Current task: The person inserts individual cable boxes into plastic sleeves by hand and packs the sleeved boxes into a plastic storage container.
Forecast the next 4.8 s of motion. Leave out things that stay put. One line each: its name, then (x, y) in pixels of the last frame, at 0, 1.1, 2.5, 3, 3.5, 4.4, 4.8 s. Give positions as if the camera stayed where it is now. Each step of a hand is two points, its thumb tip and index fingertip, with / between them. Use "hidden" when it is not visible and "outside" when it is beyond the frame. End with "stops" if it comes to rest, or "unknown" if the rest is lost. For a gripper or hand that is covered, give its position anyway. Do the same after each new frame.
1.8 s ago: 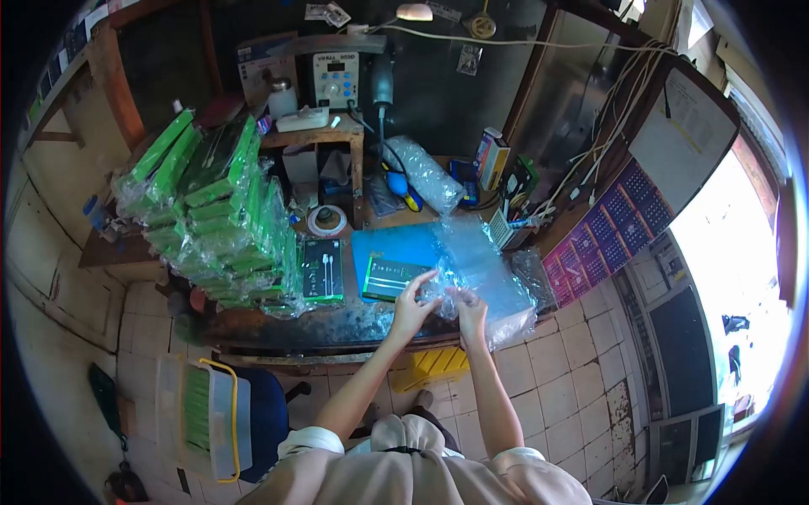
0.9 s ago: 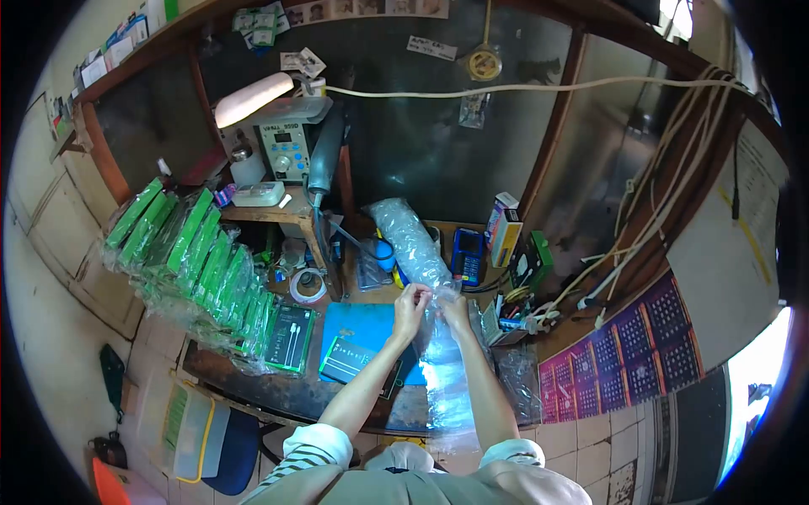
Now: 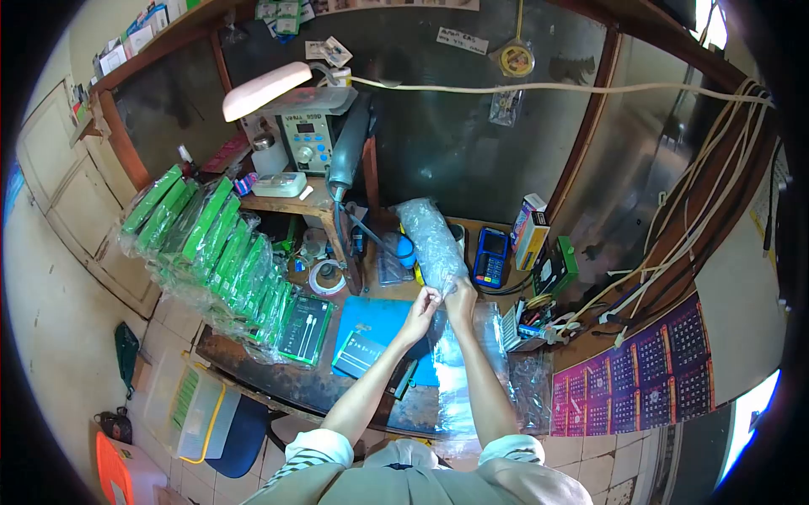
clear plastic sleeve: hidden hidden (351, 387) (265, 360) (302, 400) (299, 399) (295, 392)
left hand: (440, 298)/(440, 297) (454, 402)/(459, 385) (307, 380)/(310, 381) (250, 364)/(230, 360) (303, 412)/(299, 386) (299, 398)/(290, 384) (278, 378)/(273, 370)
right hand: (447, 290)/(444, 285) (470, 417)/(481, 407) (387, 407)/(384, 390) (320, 391)/(325, 397) (304, 391)/(314, 402) (311, 390)/(312, 385) (321, 385)/(317, 378)

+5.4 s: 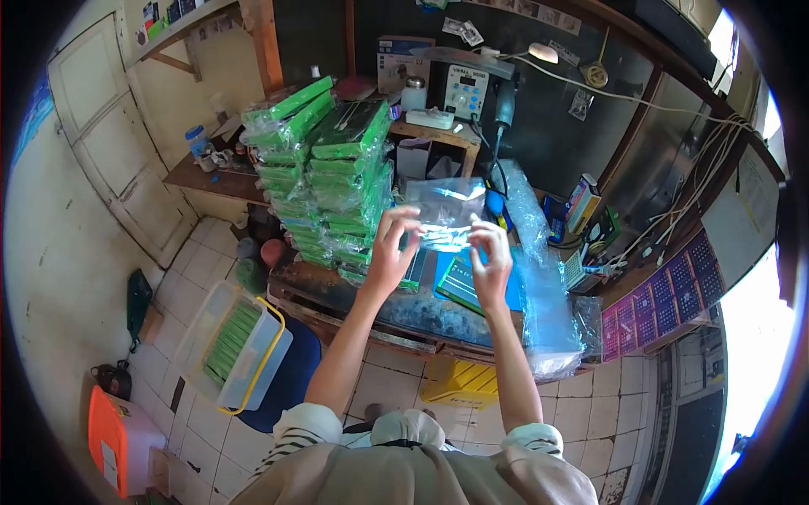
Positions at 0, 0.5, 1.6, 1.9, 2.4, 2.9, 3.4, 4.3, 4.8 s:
black and green cable box: (468, 285) (468, 285) (465, 316) (464, 318) (461, 315) (456, 313) (451, 308) (459, 298) (466, 232)
clear plastic sleeve: (444, 216) (415, 250) (417, 259) (415, 261) (413, 263) (413, 263) (414, 267) (445, 301) (458, 261)
left hand: (418, 236)/(418, 230) (420, 277)/(413, 274) (435, 295)/(426, 292) (433, 299)/(427, 294) (424, 304)/(423, 299) (423, 304)/(418, 303) (421, 304)/(417, 303) (426, 300)/(430, 285) (441, 266)/(433, 246)
right hand: (471, 244)/(474, 235) (448, 301)/(468, 258) (461, 335)/(469, 281) (458, 337)/(460, 287) (455, 332)/(457, 290) (447, 327)/(457, 290) (441, 325)/(454, 286) (500, 273)/(498, 263) (461, 280)/(500, 236)

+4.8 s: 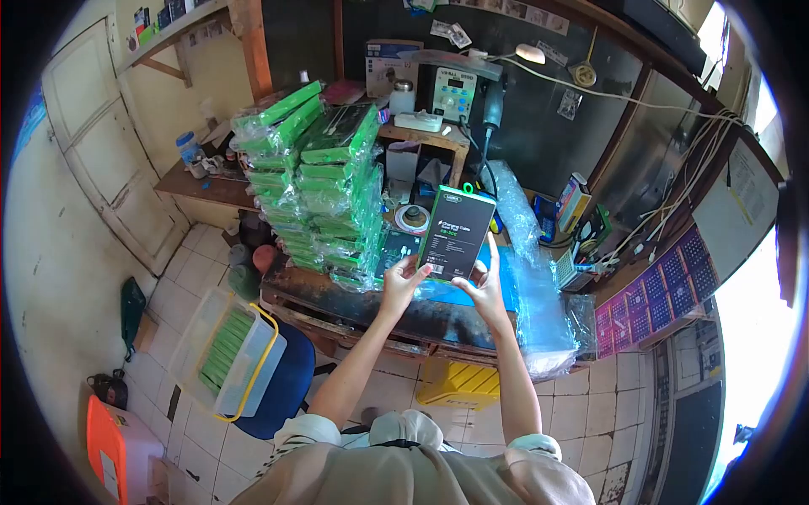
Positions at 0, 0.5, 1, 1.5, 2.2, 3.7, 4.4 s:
black and green cable box: (456, 234) (447, 250) (448, 262) (445, 250) (423, 239) (442, 299) (422, 296)
clear plastic sleeve: (449, 263) (446, 275) (445, 284) (444, 274) (427, 261) (442, 300) (425, 283)
left hand: (432, 268)/(424, 248) (427, 291)/(408, 215) (427, 291)/(415, 223) (426, 290)/(411, 217) (415, 277)/(378, 204) (425, 270)/(420, 266) (435, 240)/(427, 241)
right hand: (452, 282)/(490, 236) (454, 291)/(490, 227) (454, 298)/(490, 230) (456, 287)/(500, 224) (473, 272)/(473, 253) (459, 264)/(464, 261) (446, 270)/(465, 254)

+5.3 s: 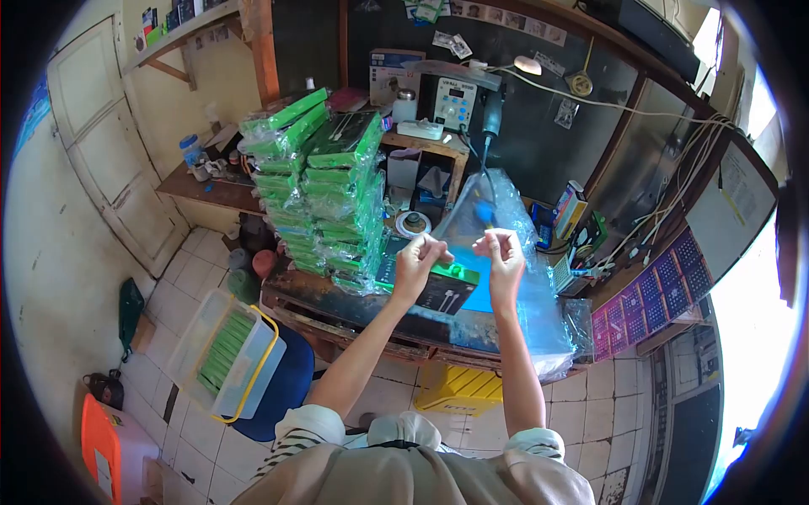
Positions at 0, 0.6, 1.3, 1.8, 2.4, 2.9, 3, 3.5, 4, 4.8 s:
black and green cable box: (446, 290) (440, 307) (443, 303) (436, 309) (434, 307) (431, 304) (430, 303) (416, 314) (253, 374) (197, 371)
clear plastic sleeve: (458, 252) (450, 256) (451, 260) (441, 270) (436, 301) (431, 303) (430, 302) (415, 313) (253, 374) (197, 371)
left hand: (444, 248)/(442, 252) (432, 245)/(430, 251) (430, 249)/(433, 255) (417, 261)/(414, 265) (426, 310)/(425, 280) (430, 305)/(413, 288) (432, 297)/(415, 285) (408, 328)/(394, 330) (235, 394)/(244, 398) (183, 377)/(191, 380)
right hand: (483, 238)/(484, 237) (468, 260)/(469, 267) (482, 260)/(479, 266) (469, 265)/(470, 278) (460, 269)/(475, 251) (435, 316)/(442, 295) (437, 314)/(442, 300) (437, 312)/(428, 320) (269, 389)/(282, 389) (201, 374)/(211, 364)

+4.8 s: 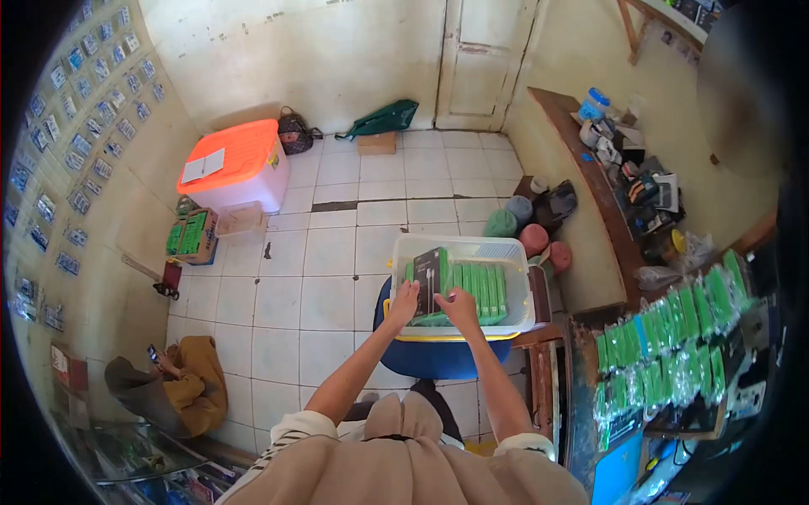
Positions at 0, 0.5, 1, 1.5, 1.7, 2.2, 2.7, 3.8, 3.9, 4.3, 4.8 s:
black and green cable box: (429, 280) (410, 279) (409, 278) (407, 277) (408, 277) (408, 280) (405, 281) (404, 283) (404, 283) hidden hidden
clear plastic sleeve: (429, 280) (410, 279) (409, 278) (407, 277) (408, 277) (408, 280) (405, 281) (404, 283) (404, 283) hidden hidden
left hand: (417, 278)/(412, 278) (415, 273)/(404, 267) (417, 289)/(410, 266) (416, 289)/(411, 267) (414, 288)/(415, 264) (410, 281)/(412, 258) (411, 295)/(408, 272) (417, 303)/(406, 282) (415, 298)/(405, 277) (483, 341)/(495, 333) (596, 437)/(611, 428)
right hand: (433, 294)/(450, 298) (412, 295)/(423, 291) (414, 309)/(412, 297) (423, 303)/(419, 287) (425, 302)/(417, 289) (422, 307)/(411, 306) (427, 303)/(419, 301) (434, 301)/(423, 294) (449, 294)/(440, 285) (533, 402)/(535, 393) (588, 475)/(596, 468)

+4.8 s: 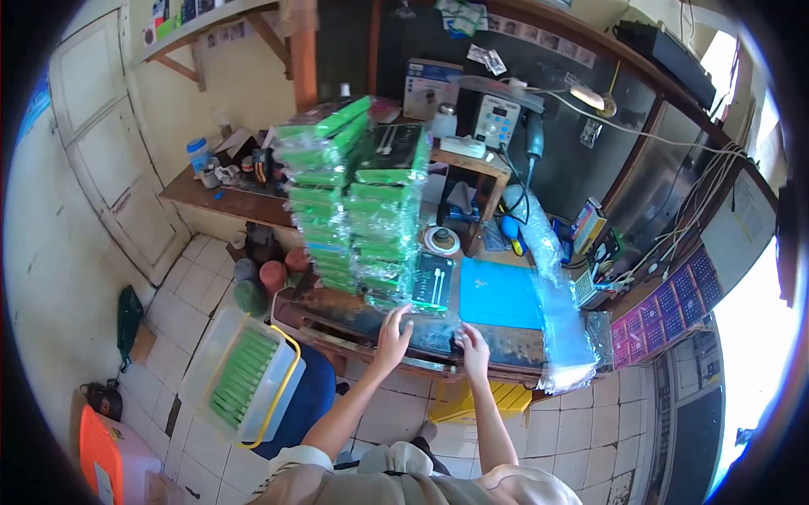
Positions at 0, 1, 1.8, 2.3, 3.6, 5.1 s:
black and green cable box: (432, 283) (446, 279) (477, 263) (472, 252) (494, 277) (501, 304)
crinkled clear plastic wrapper: (432, 285) (450, 280) (487, 283) (512, 272) (498, 270) (511, 299)
left hand: (409, 323)/(409, 305) (430, 303)/(414, 292) (468, 270)/(457, 256) (466, 265)/(439, 253) (468, 262)/(476, 264) (481, 303)/(470, 288)
right hand: (464, 335)/(463, 323) (464, 302)/(470, 295) (514, 331)/(516, 330) (550, 312)/(543, 307) (480, 314)/(514, 267) (538, 298)/(540, 294)

